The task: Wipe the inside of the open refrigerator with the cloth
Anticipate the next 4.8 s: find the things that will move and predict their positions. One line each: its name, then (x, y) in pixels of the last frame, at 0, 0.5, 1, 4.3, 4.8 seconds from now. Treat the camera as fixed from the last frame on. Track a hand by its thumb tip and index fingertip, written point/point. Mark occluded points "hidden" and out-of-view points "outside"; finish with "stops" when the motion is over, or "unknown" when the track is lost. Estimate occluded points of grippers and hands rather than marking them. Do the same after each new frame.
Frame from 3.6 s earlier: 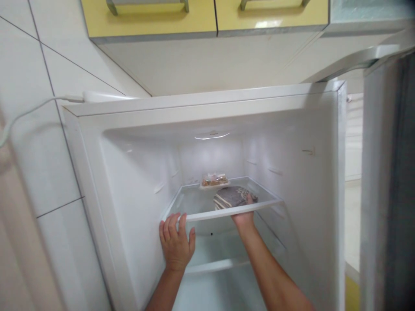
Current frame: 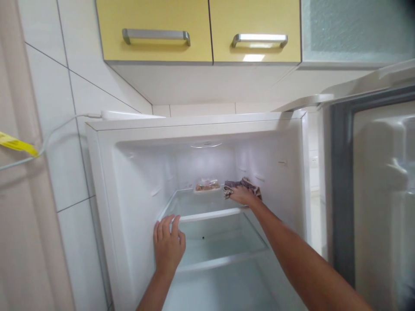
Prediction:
brown patterned cloth: (243, 188) hidden hidden (184, 195) (186, 188)
left hand: (177, 230)/(179, 217) (177, 229)/(179, 218) (176, 234)/(180, 217) (189, 207)/(193, 201) (193, 198)/(196, 195)

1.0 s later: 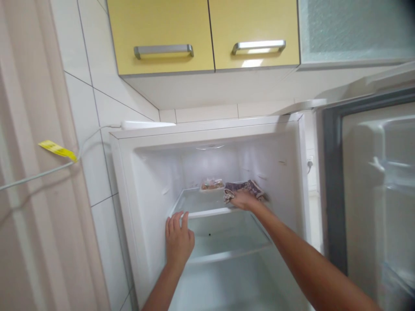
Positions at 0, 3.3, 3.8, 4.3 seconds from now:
brown patterned cloth: hidden (191, 194) (193, 187) (189, 208)
left hand: (186, 229)/(188, 214) (196, 204)/(200, 199) (200, 196)/(202, 194) (189, 208)/(192, 216)

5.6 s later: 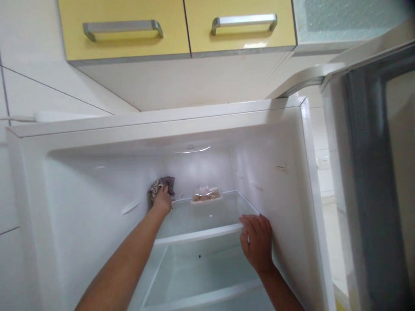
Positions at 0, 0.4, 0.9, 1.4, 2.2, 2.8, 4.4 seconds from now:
brown patterned cloth: (161, 190) (156, 195) (98, 232) (134, 174) (115, 195) (93, 220) (173, 170)
left hand: (170, 209)/(171, 206) (167, 216)/(165, 212) (97, 275)/(120, 244) (145, 190)/(146, 185) unknown

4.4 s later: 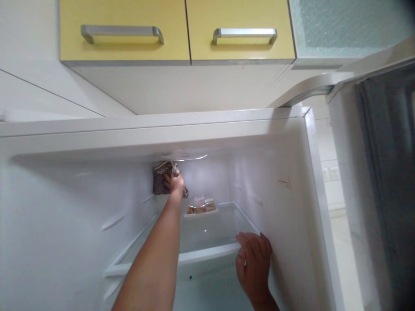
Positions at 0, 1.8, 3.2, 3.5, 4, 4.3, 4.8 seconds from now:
brown patterned cloth: (167, 178) (173, 185) (224, 186) (248, 199) (256, 199) (254, 198) (237, 188)
left hand: (182, 171)/(174, 168) (193, 183)/(185, 174) (217, 177)/(219, 175) (257, 199)/(259, 186) (273, 188)/(264, 180) (223, 214)/(222, 202) (147, 270)/(148, 253)
right hand: (244, 251)/(236, 239) (243, 250)/(235, 240) (245, 251)/(235, 240) (246, 268)/(236, 247) (234, 216)/(226, 195) (244, 208)/(234, 198) (230, 194)/(225, 186)

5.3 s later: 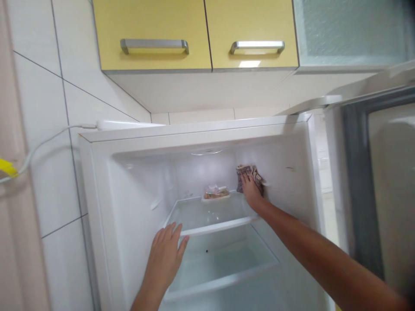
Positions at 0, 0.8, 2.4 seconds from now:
brown patterned cloth: (250, 180) (254, 159) hidden
right hand: (245, 187)/(238, 178) (244, 166)/(242, 164) unknown

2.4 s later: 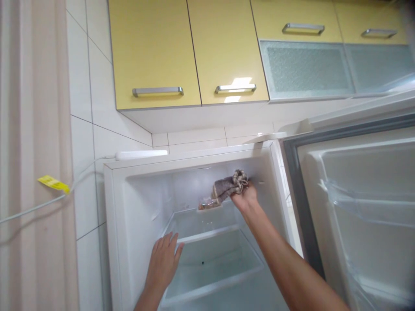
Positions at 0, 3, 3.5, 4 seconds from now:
left hand: (180, 244)/(178, 236) (181, 247)/(179, 236) (154, 181)/(166, 172) unknown

